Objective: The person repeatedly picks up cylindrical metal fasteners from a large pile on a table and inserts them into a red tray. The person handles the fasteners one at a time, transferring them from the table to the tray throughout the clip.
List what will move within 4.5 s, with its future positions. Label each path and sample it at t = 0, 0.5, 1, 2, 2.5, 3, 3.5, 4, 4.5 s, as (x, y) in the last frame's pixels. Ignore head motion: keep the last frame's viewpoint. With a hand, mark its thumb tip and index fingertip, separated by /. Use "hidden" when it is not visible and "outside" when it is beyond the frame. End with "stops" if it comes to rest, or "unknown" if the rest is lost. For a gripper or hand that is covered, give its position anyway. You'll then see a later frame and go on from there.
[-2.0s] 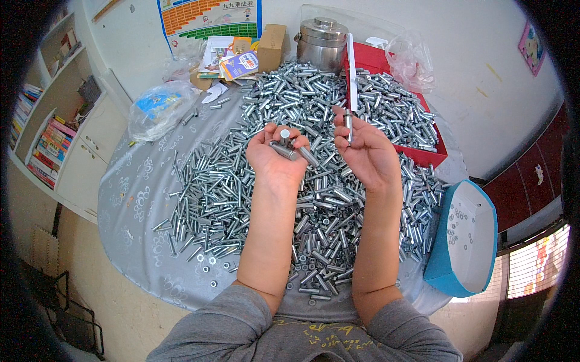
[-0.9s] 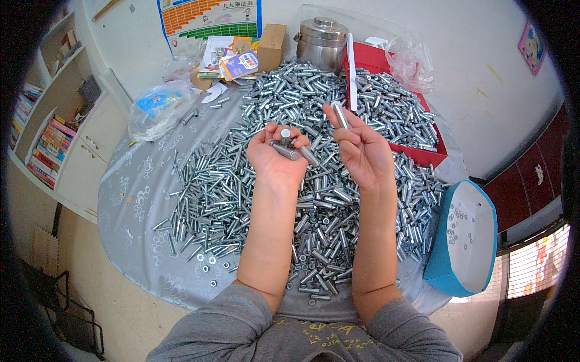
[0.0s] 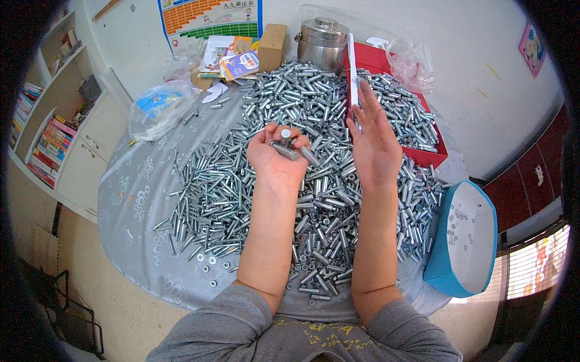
silver metal sleeve anchor bolt: (285, 137) (289, 137) (297, 137) (301, 134) (326, 115) (338, 126) (350, 127) (364, 121) (358, 121)
silver metal sleeve anchor bolt: (285, 151) (287, 150) (292, 151) stops
left hand: (268, 129)/(270, 129) (269, 130)/(272, 130) (274, 131)/(281, 127) (284, 132)/(287, 129) (275, 130)/(278, 131) stops
right hand: (383, 109)/(363, 91) (311, 143)/(312, 121) (304, 141)/(302, 130) (311, 129)/(314, 121) (347, 117)/(337, 114) (342, 126)/(327, 114) (353, 111)/(342, 108) (359, 109)/(348, 116) (365, 111)/(357, 112)

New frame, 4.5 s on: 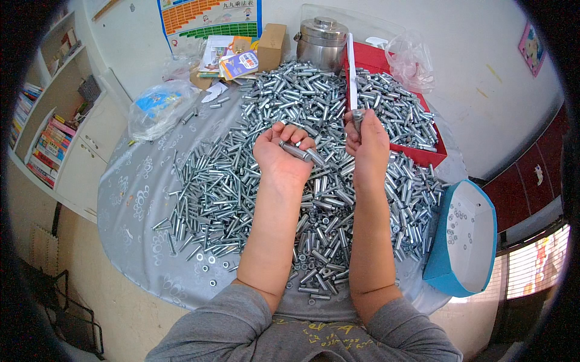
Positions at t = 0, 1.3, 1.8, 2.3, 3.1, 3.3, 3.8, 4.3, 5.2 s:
silver metal sleeve anchor bolt: (358, 120) (352, 121) (359, 121) (361, 121) (364, 122) (364, 120) (349, 114) (364, 109) hidden
right hand: (365, 110)/(357, 111) (353, 111)/(346, 117) (349, 111)/(351, 117) (364, 109)/(348, 122) (353, 110)/(354, 112) (352, 110)/(355, 111) (350, 112)/(354, 111) (349, 111)/(359, 107) (344, 113)/(353, 110)

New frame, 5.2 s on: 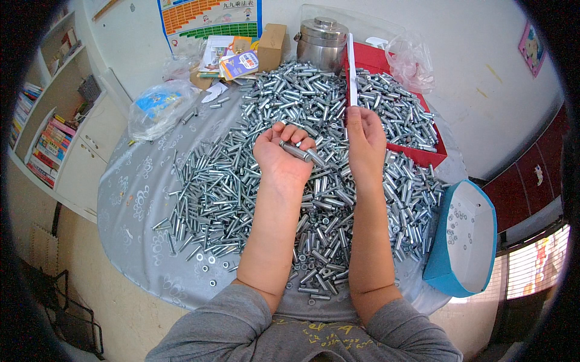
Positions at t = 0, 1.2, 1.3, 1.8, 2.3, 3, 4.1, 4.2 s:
silver metal sleeve anchor bolt: (315, 157) (314, 157) (314, 157) (315, 157) (315, 156) (320, 149) (363, 127) (361, 122)
right hand: (344, 113)/(352, 110) (348, 125)/(331, 106) (350, 121)/(331, 105) (359, 114)/(344, 116) (320, 148)/(328, 146) (334, 154)/(329, 148) (365, 123)/(360, 128) (367, 120)/(361, 125)

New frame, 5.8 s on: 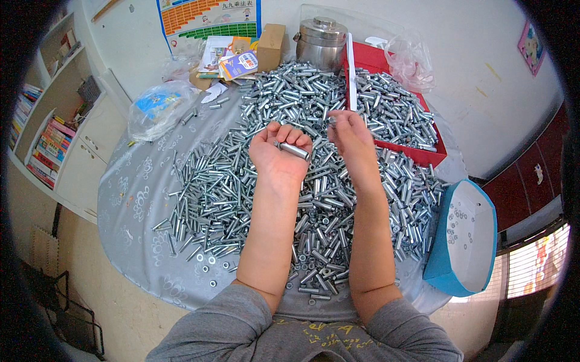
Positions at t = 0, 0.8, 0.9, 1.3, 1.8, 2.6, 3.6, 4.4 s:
right hand: (334, 121)/(331, 121) (324, 128)/(331, 120) (327, 126)/(335, 117) (332, 121)/(337, 124) (330, 122)/(336, 127) (332, 124)/(334, 123) (342, 116)/(335, 123) (335, 120)/(336, 124)

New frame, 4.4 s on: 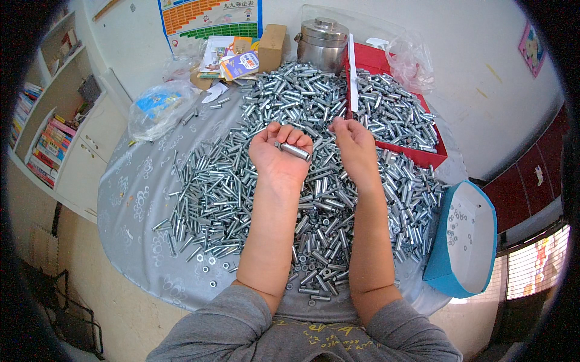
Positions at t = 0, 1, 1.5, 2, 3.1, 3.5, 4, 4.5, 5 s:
right hand: (336, 121)/(337, 124) (348, 119)/(331, 126) (348, 117)/(335, 125) (340, 121)/(330, 119) (345, 120)/(333, 123) (346, 120)/(330, 121) (351, 120)/(332, 120) (345, 120)/(330, 119) (346, 135)/(333, 116)

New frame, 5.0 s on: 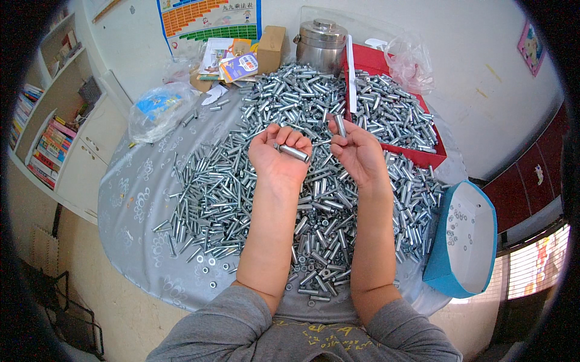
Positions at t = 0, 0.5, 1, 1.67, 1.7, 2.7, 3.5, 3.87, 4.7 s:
silver metal sleeve anchor bolt: (340, 126) (337, 118) (345, 114) (349, 112) (347, 111) hidden hidden hidden hidden
silver metal sleeve anchor bolt: (293, 152) (293, 152) (294, 152) (292, 153) (292, 153) hidden (297, 137) (357, 127) (357, 127)
right hand: (344, 136)/(332, 118) (348, 124)/(335, 114) (355, 121)/(336, 115) (351, 122)/(351, 139) (350, 122)/(349, 138) (360, 116)/(366, 95) (307, 146)/(307, 139) (365, 111)/(343, 119) (342, 120)/(348, 112)

